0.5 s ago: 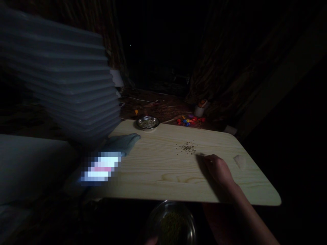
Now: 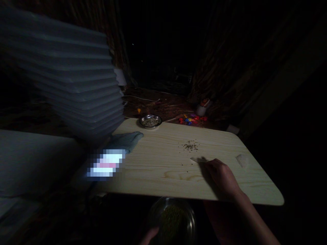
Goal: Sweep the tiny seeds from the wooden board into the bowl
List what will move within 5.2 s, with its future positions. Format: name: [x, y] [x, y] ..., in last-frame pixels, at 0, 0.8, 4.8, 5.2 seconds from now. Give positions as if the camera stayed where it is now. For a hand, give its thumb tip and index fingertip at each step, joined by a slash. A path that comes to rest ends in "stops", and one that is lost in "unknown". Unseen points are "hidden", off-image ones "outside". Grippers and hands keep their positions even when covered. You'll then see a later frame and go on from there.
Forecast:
small clear plastic scraper: [197, 161] [183, 186] [195, 161] [201, 170]
left hand: [158, 214]/[162, 204] [155, 216]/[159, 217] unknown
right hand: [209, 166]/[205, 166] [201, 193]/[196, 195] [205, 167]/[204, 167] [211, 179]/[210, 178]

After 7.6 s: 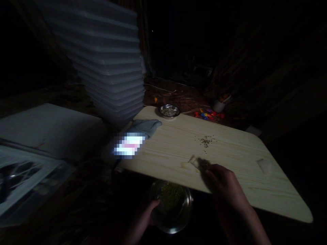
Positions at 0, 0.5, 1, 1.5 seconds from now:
small clear plastic scraper: [196, 163] [209, 163] [198, 169] [199, 167]
right hand: [208, 171]/[207, 172] [220, 173]/[218, 173] [211, 180]/[208, 180] [212, 178]/[210, 178]

